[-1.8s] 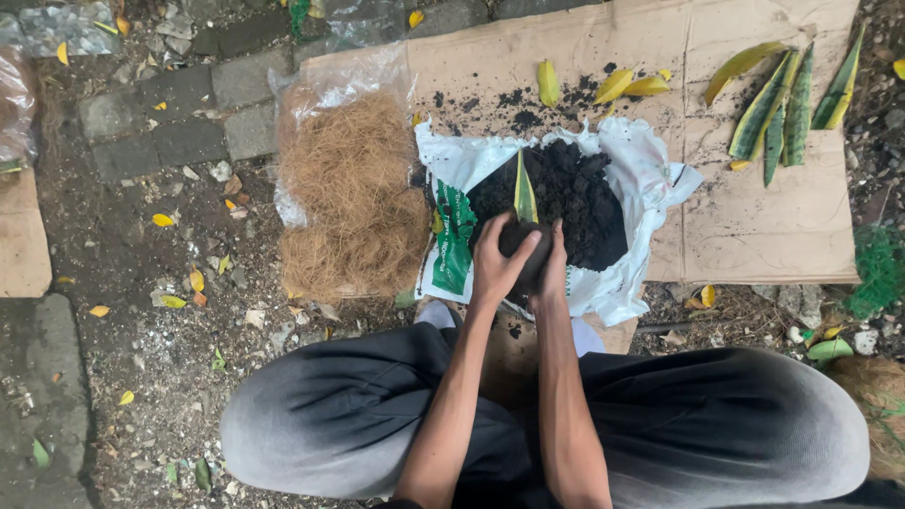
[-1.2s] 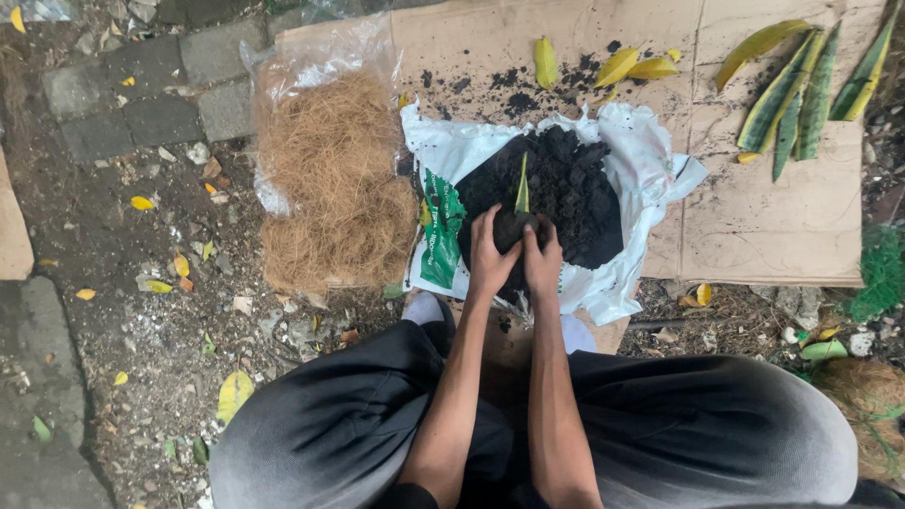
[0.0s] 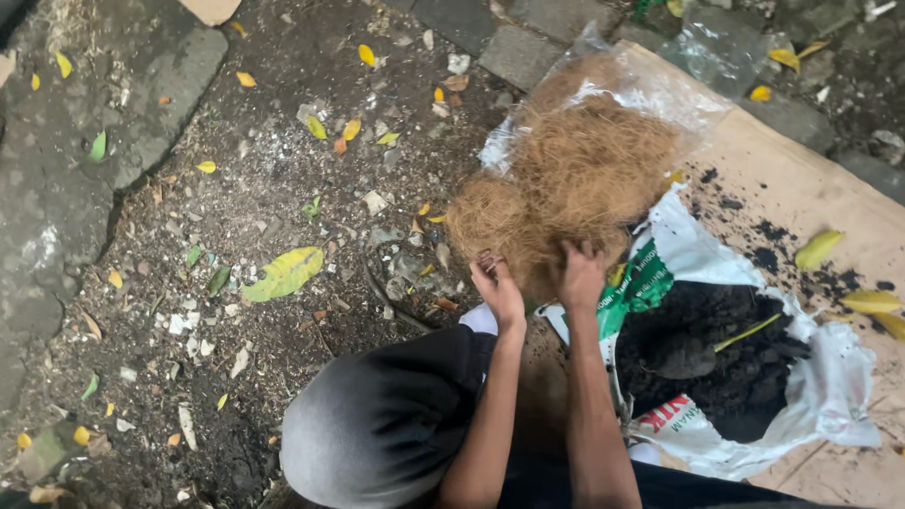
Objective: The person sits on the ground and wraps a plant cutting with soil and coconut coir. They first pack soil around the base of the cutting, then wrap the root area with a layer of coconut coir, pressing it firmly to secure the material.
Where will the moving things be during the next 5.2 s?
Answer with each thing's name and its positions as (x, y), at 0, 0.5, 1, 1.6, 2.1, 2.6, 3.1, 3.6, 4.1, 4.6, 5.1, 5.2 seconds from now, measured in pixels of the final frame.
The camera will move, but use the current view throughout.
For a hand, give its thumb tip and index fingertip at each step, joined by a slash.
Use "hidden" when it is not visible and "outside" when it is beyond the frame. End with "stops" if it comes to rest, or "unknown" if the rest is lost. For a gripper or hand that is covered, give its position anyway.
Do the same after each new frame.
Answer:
bunch of brown coconut coir: (486, 218) (429, 194) (426, 181) (539, 198) (504, 212) (513, 211) (537, 220) (525, 215) (531, 207) (524, 207) (527, 214) (530, 214)
left hand: (499, 256)/(488, 249) (458, 201)/(415, 203) (440, 205)/(424, 204) (528, 239)/(518, 228) (465, 215)/(451, 181) (469, 231)/(456, 201) (415, 267)/(431, 201) (467, 233)/(454, 212) (498, 234)/(454, 205) (493, 230)/(450, 203) (470, 240)/(441, 199) (488, 244)/(455, 203)
right hand: (557, 260)/(565, 235) (575, 229)/(597, 221) (604, 225)/(620, 214) (562, 195)/(594, 172) (540, 224)/(525, 198) (526, 225)/(556, 191) (589, 205)/(616, 177) (517, 248)/(561, 184) (549, 231)/(583, 183) (516, 235)/(576, 186) (551, 216)/(580, 177) (542, 216)/(579, 178)

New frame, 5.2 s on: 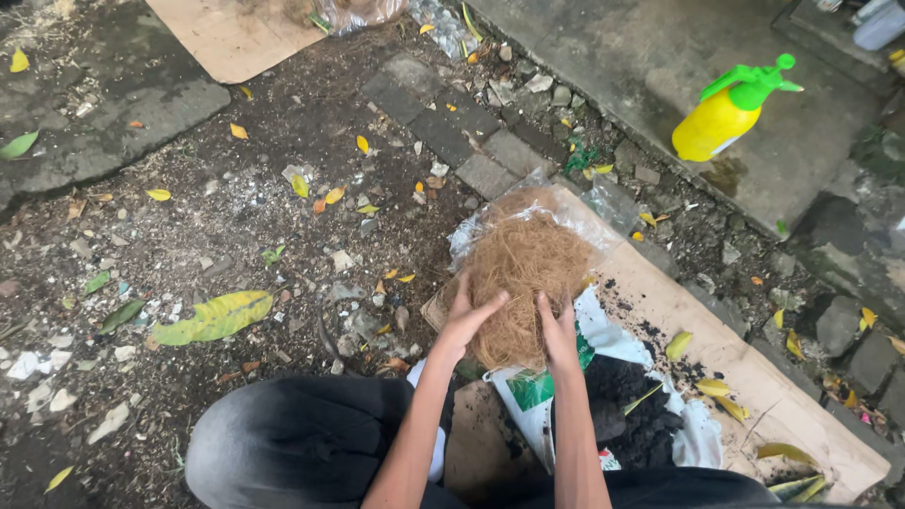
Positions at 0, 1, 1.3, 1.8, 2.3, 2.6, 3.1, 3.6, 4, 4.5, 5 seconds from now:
left hand: (506, 298)/(474, 270) (487, 296)/(480, 282) (498, 302)/(469, 271) (505, 314)/(478, 270) (501, 305)/(476, 266) (487, 293)/(477, 273) (477, 284)/(458, 269) (503, 317)/(464, 263) (475, 296)/(475, 290) (493, 300)/(476, 286) (489, 300)/(475, 278)
right hand: (539, 294)/(561, 281) (568, 295)/(567, 288) (522, 301)/(558, 289) (558, 292)/(563, 284) (528, 306)/(551, 285) (560, 294)/(571, 282) (541, 305)/(557, 285) (511, 324)/(542, 282) (546, 306)/(563, 288) (516, 314)/(540, 288) (535, 302)/(556, 282)

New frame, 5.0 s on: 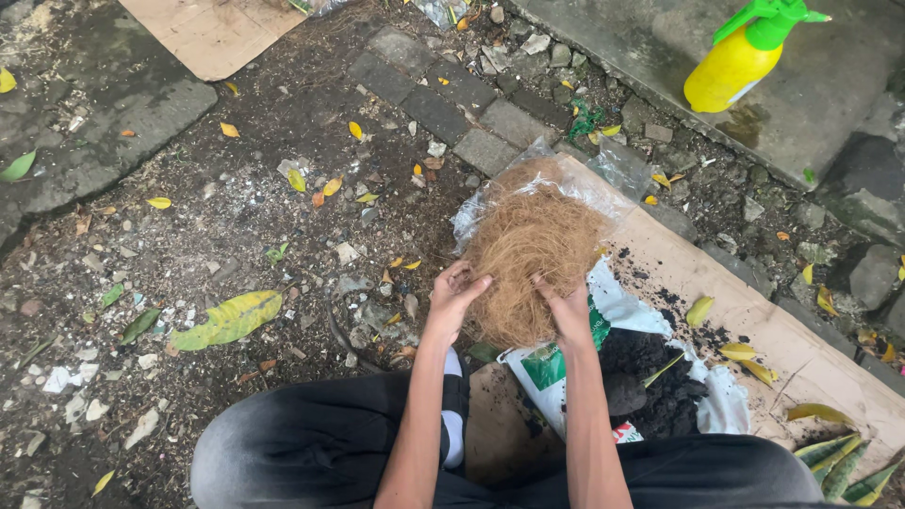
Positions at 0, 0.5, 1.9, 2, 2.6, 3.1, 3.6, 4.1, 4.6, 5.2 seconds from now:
bunch of brown coconut coir: (516, 283) (513, 281) (504, 291) (505, 293) (507, 280) (495, 275) (504, 291) (498, 282) (504, 286) (501, 301)
left hand: (487, 280)/(472, 259) (498, 283)/(471, 255) (498, 292)/(492, 282) (487, 286)/(483, 275) (474, 272)/(468, 261) (466, 271)/(452, 257) (442, 264)/(435, 248) (477, 274)/(466, 259) (475, 278)/(465, 264) (501, 289)/(463, 257)
right hand: (534, 279)/(554, 256) (533, 276)/(543, 265) (524, 281)/(536, 268) (546, 272)/(550, 266) (547, 269)/(566, 259) (544, 269)/(549, 257) (547, 272)/(563, 262) (537, 276)/(548, 275) (533, 277)/(545, 269) (506, 295)/(515, 274)

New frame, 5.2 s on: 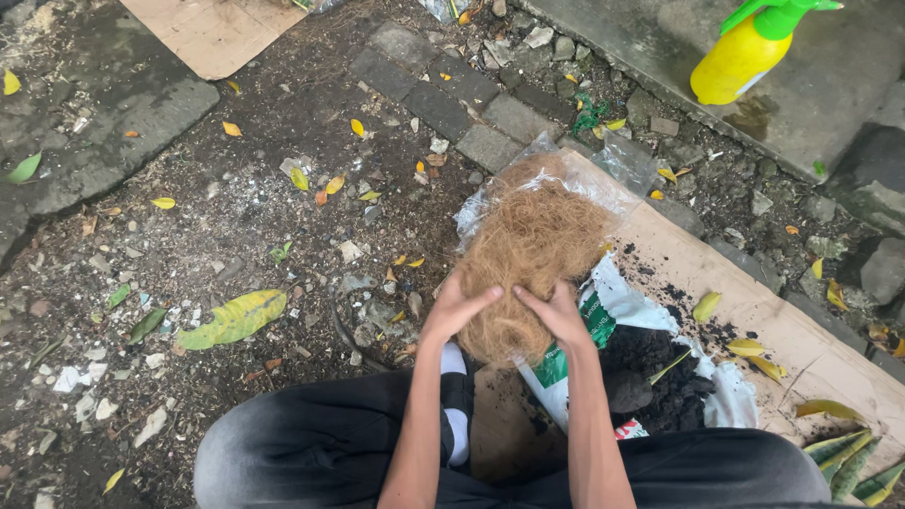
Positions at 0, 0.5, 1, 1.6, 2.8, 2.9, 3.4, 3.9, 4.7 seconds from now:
bunch of brown coconut coir: (506, 297) (505, 294) (504, 290) (503, 286) (519, 280) (517, 280) (505, 284) (515, 284) (485, 288)
left hand: (506, 285)/(467, 253) (483, 290)/(449, 274) (493, 282)/(483, 266) (490, 273)/(472, 265) (471, 271)/(464, 257) (441, 259)/(447, 247) (468, 269)/(459, 258) (463, 270)/(457, 256) (422, 270)/(471, 265)
right hand: (511, 291)/(520, 270) (527, 283)/(534, 266) (549, 267)/(550, 260) (532, 274)/(553, 266) (564, 266)/(575, 250) (560, 268)/(569, 251) (534, 281)/(566, 252) (565, 271)/(585, 252) (502, 290)/(520, 243)

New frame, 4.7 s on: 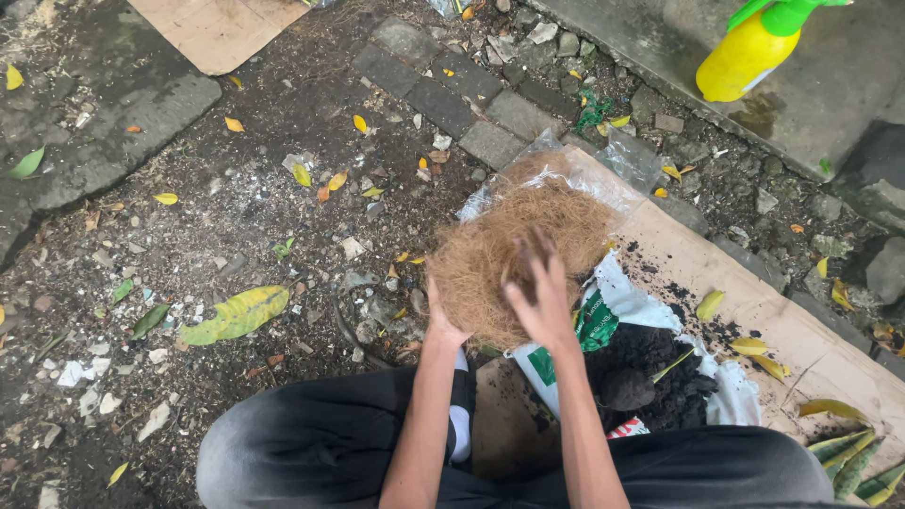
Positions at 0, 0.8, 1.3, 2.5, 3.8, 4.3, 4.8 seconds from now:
snake plant cutting with soil ball: (632, 389) (632, 389) (637, 374) (558, 276) (498, 270) (555, 285) (542, 300)
bunch of brown coconut coir: (488, 280) (467, 267) (473, 262) (509, 273) (506, 292) (545, 297) (541, 314)
left hand: (424, 261)/(473, 257) (412, 261)/(447, 237) (413, 263)/(453, 239) (448, 259)/(485, 247) (475, 273)/(464, 244) (546, 304)/(522, 259) (549, 303)/(501, 238)
right hand: (506, 282)/(524, 234) (635, 285)/(683, 281) (609, 357)/(659, 390) (534, 292)/(591, 248) (469, 323)/(545, 266) (577, 298)/(585, 286) (567, 308)/(567, 284)

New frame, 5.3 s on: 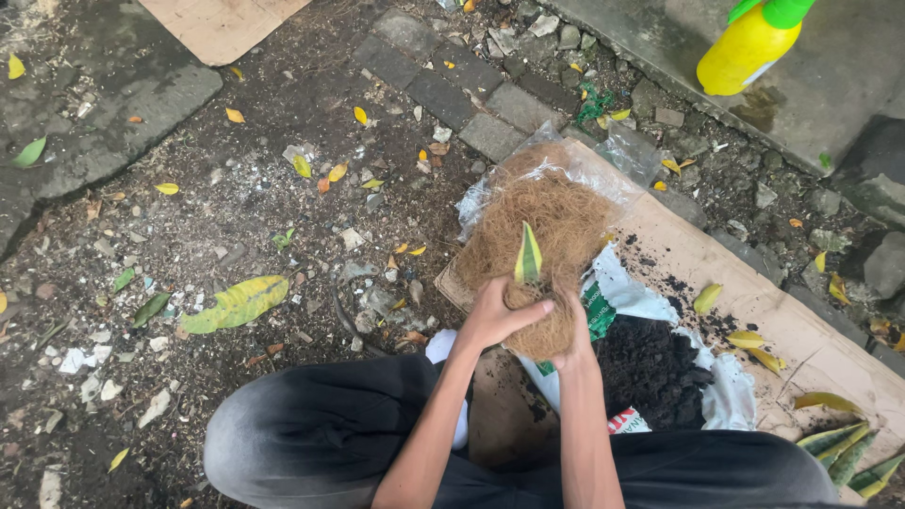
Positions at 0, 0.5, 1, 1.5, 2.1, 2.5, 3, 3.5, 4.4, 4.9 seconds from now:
snake plant cutting with soil ball: (533, 300) (501, 287) (554, 301) (522, 302) (530, 292) (508, 294) (505, 288) (518, 296) (518, 292) (519, 301)
bunch of brown coconut coir: (537, 320) (510, 293) (552, 315) (526, 319) (539, 309) (519, 308) (516, 296) (528, 308) (531, 303) (531, 312)
left hand: (549, 313)/(528, 279) (501, 255)/(471, 260) (574, 318)/(542, 251) (534, 292)/(527, 280) (553, 291)/(541, 257) (515, 275)/(495, 267) (498, 264)/(498, 247) (527, 275)/(528, 274) (533, 287)/(523, 266) (531, 293)/(532, 287)
right hand: (564, 285)/(544, 280) (514, 300)/(533, 271) (590, 295)/(566, 280) (573, 286)/(552, 278) (574, 284)/(545, 271) (562, 277)/(540, 262) (525, 294)/(534, 273) (555, 291)/(531, 277) (569, 289)/(558, 272) (562, 291)/(537, 274)

